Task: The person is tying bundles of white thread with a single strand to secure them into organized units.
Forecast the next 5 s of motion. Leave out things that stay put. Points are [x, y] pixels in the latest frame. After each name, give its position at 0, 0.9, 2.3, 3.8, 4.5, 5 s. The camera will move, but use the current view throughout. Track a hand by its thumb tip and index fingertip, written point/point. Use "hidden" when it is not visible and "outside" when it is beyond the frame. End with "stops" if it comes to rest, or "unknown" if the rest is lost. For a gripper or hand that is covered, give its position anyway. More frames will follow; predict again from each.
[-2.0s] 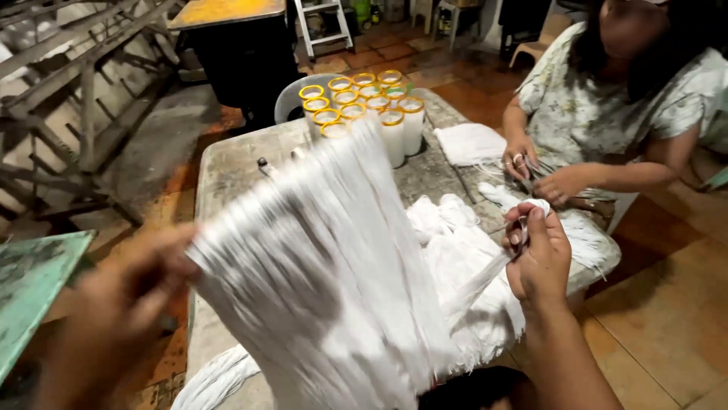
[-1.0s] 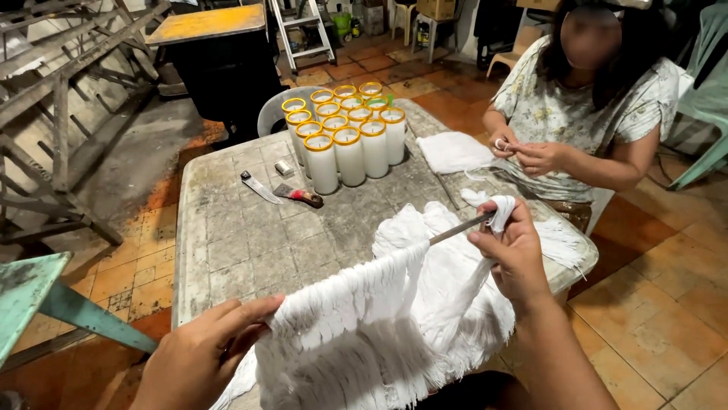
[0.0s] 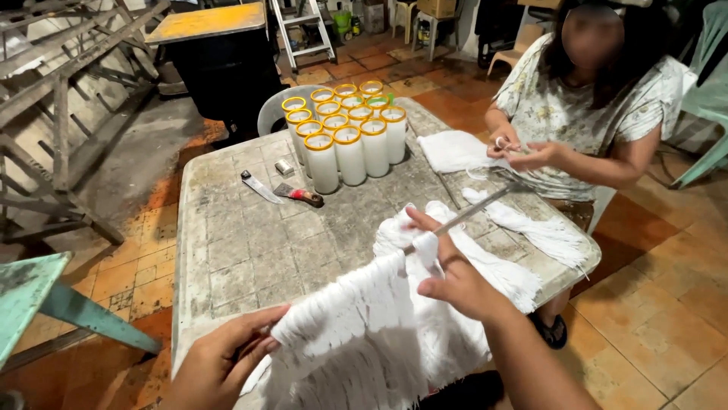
metal rod strung with white threads: [358, 325] [377, 344] [260, 244] [271, 248] [284, 247] [304, 249]
twisted bundle of white thread: [256, 374] [256, 374] [256, 374] [172, 363] [180, 371] [248, 378]
left hand: [275, 343]/[288, 312] [329, 355]/[346, 327] [316, 281]/[318, 248] [204, 331]/[195, 317] [216, 330]/[207, 316] [312, 355]/[307, 318]
right hand: [425, 285]/[410, 215] [349, 368]/[319, 293] [404, 288]/[414, 246] [306, 322]/[300, 311] [342, 333]/[348, 314] [374, 331]/[370, 306]

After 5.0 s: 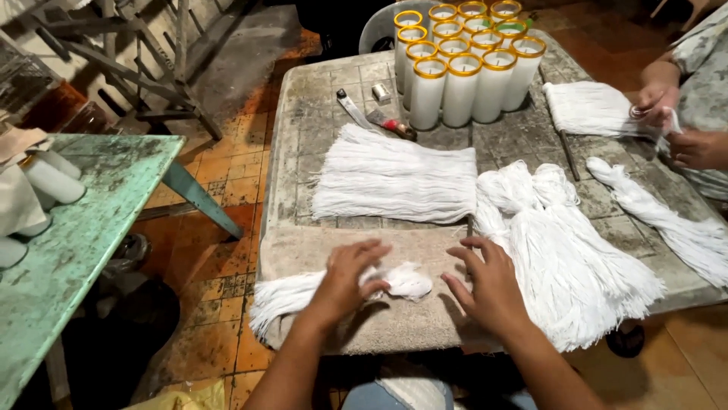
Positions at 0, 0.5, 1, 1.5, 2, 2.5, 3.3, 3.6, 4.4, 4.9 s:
twisted bundle of white thread: [336, 290] [315, 293] [352, 270] [364, 273] [361, 269] [365, 241] [338, 257] [340, 257] [336, 257] [334, 253]
loose white thread strands: hidden hidden hidden hidden hidden hidden hidden hidden [461, 274] [595, 335]
left hand: [384, 285]/[386, 249] [381, 296]/[379, 270] [225, 263]/[231, 260] [305, 279]/[309, 260] [392, 279]/[396, 262] [296, 226]/[304, 211] [414, 281]/[412, 262] [414, 274]/[410, 265] [396, 265]/[410, 252] [355, 187]/[362, 144]
right hand: [448, 281]/[449, 256] [384, 294]/[385, 276] [417, 278]/[417, 260] [422, 289]/[416, 268] [416, 288]/[417, 266] [429, 277]/[420, 277] [443, 268]/[438, 253] [428, 276]/[431, 268] [527, 287]/[520, 284] [686, 335]/[674, 344]

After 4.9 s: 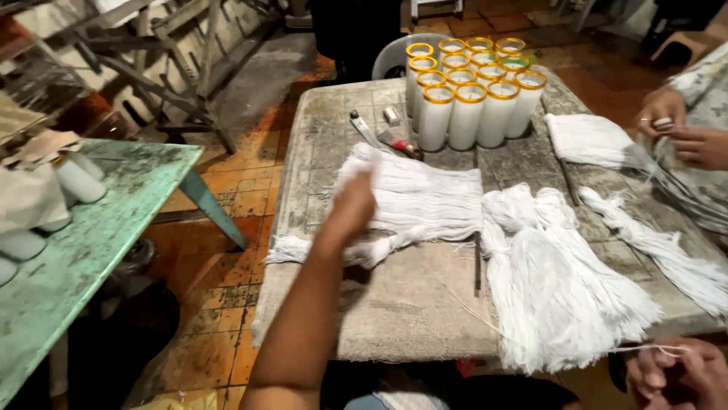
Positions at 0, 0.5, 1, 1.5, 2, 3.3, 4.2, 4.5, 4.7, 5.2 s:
loose white thread strands: [591, 351] [480, 316] [454, 315] [443, 307] [431, 318] [417, 321] [437, 298] [440, 305] [437, 313] [431, 297]
left hand: [366, 198]/[374, 159] [476, 324]/[488, 305] [433, 305]/[442, 313] [365, 297]/[351, 313] [329, 299]/[331, 297] [316, 318]/[314, 318] [434, 302]/[438, 295] [438, 303]/[437, 304] [438, 314]/[438, 311] [424, 297]/[420, 297]
right hand: [678, 352]/[667, 361] [482, 321]/[479, 318] [494, 314]/[489, 321] [519, 311]/[501, 283] [529, 316]/[509, 299] [525, 298]/[518, 302] [441, 296]/[438, 294] [444, 293]/[433, 302] [427, 298]/[415, 298] [435, 292]/[430, 296]

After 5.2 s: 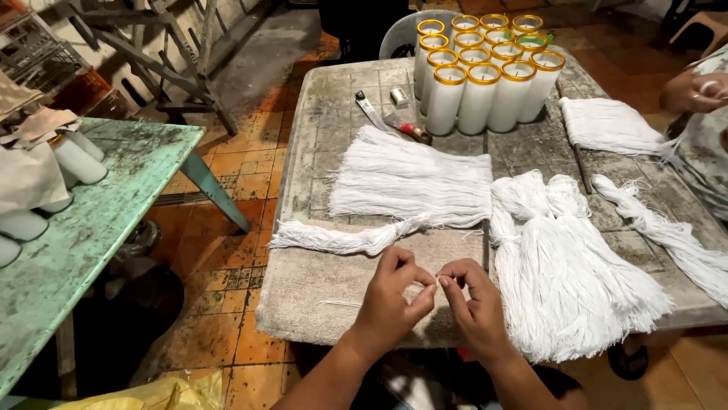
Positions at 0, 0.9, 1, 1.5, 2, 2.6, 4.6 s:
loose white thread strands: [438, 284] [432, 291] [433, 299] [545, 277] [460, 263] [458, 261] [486, 283]
left hand: [431, 283]/[427, 284] [431, 274]/[431, 277] [433, 279]/[433, 284] [426, 234]/[415, 213] [403, 219]/[404, 218] [406, 228]/[407, 225] outside/[490, 373]
right hand: [442, 279]/[437, 283] [422, 325]/[423, 325] [410, 342]/[410, 323] [576, 262]/[571, 233] [446, 242]/[444, 233] [407, 246]/[419, 237] [436, 292]/[436, 293]

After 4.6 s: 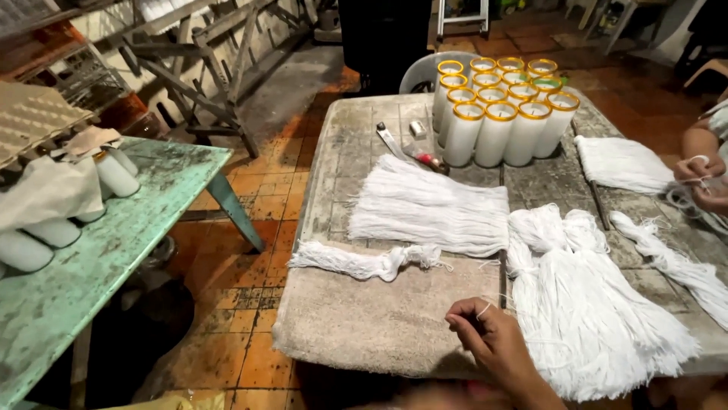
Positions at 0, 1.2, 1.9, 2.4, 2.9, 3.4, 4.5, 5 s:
loose white thread strands: [500, 313] [446, 326] [447, 327] [463, 315] [461, 341] [449, 343] [451, 326] [455, 329]
left hand: outside/[507, 399] [338, 304]/[337, 300] [337, 320]/[335, 319] [335, 319]/[332, 318] [457, 331]/[464, 316] [448, 333]/[443, 332] [446, 326]/[442, 327] [447, 323]/[447, 320]
right hand: [450, 320]/[450, 321] [530, 303]/[530, 308] [547, 306]/[552, 302] [557, 308]/[593, 289] [453, 337]/[464, 299] [450, 326]/[445, 333] [450, 330]/[450, 326] [474, 328]/[455, 301]

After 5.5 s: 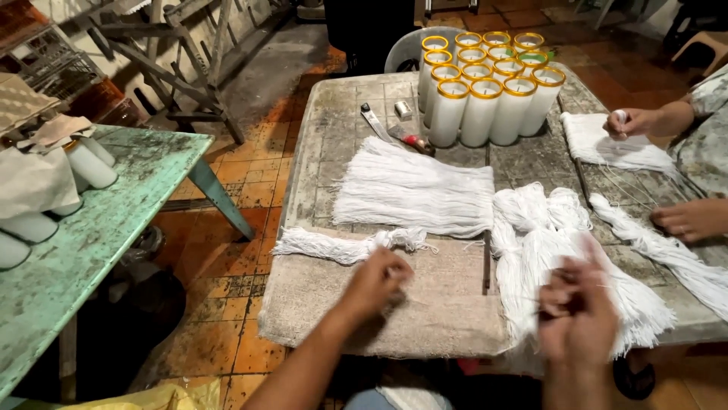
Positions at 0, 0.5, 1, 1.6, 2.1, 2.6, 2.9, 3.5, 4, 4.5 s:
loose white thread strands: [535, 298] [442, 249] [444, 245] [439, 244] [460, 273] [489, 313] [467, 328] [463, 324] [481, 313] [450, 304]
left hand: [408, 269]/[410, 275] [403, 229]/[399, 233] [401, 226]/[399, 231] [404, 230]/[400, 235] [399, 233]/[396, 237] [471, 317]/[485, 290] [448, 330]/[450, 332] [445, 323]/[442, 331] [364, 296]/[368, 316] [318, 287]/[321, 288]
right hand: [581, 265]/[584, 237] [425, 237]/[421, 233] [423, 237]/[422, 233] [426, 236]/[424, 239] [649, 285]/[666, 272] [467, 319]/[469, 307] [467, 329]/[466, 330] [465, 320]/[466, 324] [527, 296]/[528, 301] [530, 285]/[531, 290]

